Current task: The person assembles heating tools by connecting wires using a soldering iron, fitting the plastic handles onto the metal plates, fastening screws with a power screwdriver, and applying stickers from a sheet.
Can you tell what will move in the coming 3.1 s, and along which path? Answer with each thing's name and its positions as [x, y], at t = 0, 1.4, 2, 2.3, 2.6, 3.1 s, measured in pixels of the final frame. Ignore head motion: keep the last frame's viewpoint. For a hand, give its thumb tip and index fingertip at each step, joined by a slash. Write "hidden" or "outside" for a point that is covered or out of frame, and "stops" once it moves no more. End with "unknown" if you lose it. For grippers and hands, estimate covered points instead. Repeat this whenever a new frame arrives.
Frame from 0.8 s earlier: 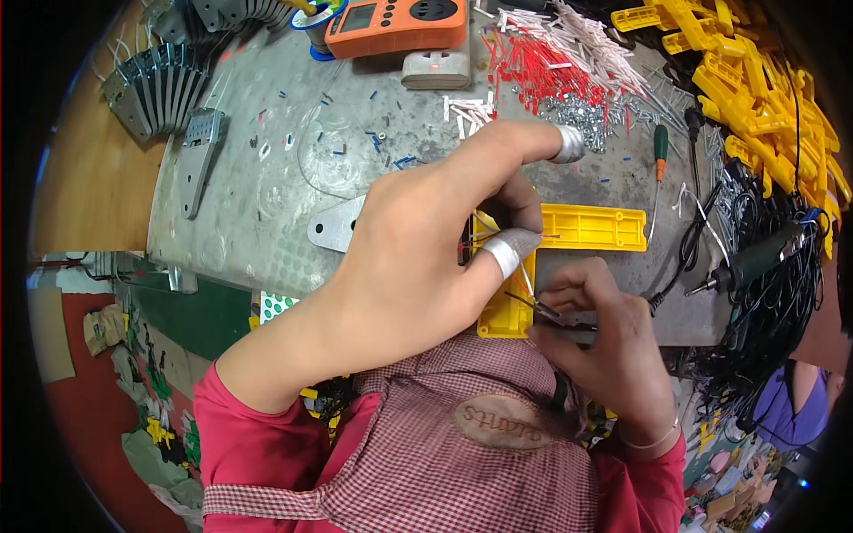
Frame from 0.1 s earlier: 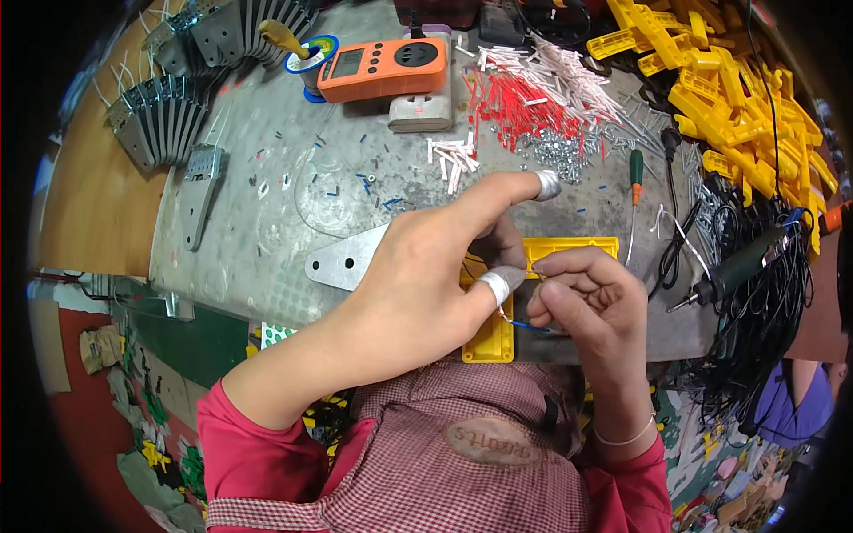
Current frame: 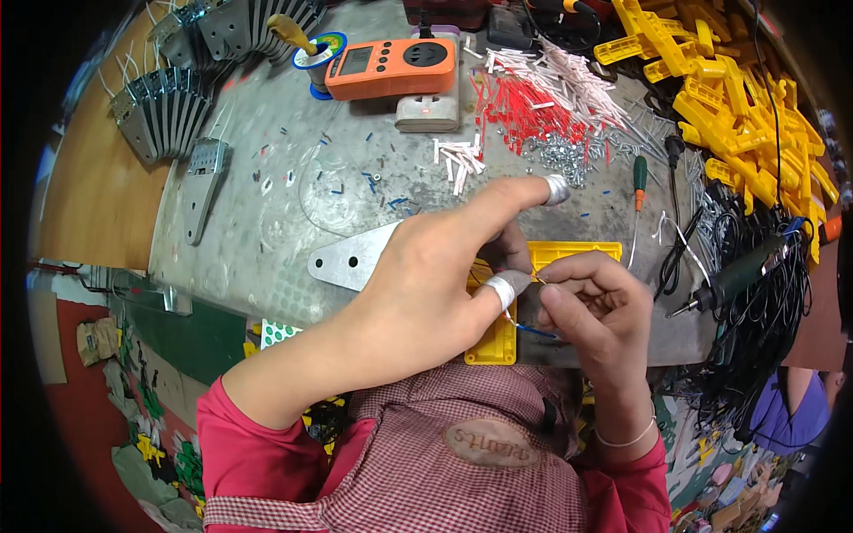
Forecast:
thin silver solder wire: [305, 211] [305, 211] [305, 211] [335, 191] [359, 176] hidden
soldering iron with yellowish handle: [289, 31] [289, 31] [289, 31] [289, 31] [289, 31] [304, 11]
left hand: [504, 277]/[540, 190] [491, 290]/[563, 200] [502, 291]/[579, 233] [326, 233]/[356, 206] [304, 227]/[330, 192] [227, 219]/[235, 193]
right hand: [543, 294]/[541, 277] [537, 287]/[539, 285] [556, 308]/[553, 290] [599, 262]/[589, 261] [581, 178]/[573, 166] [319, 28]/[309, 16]

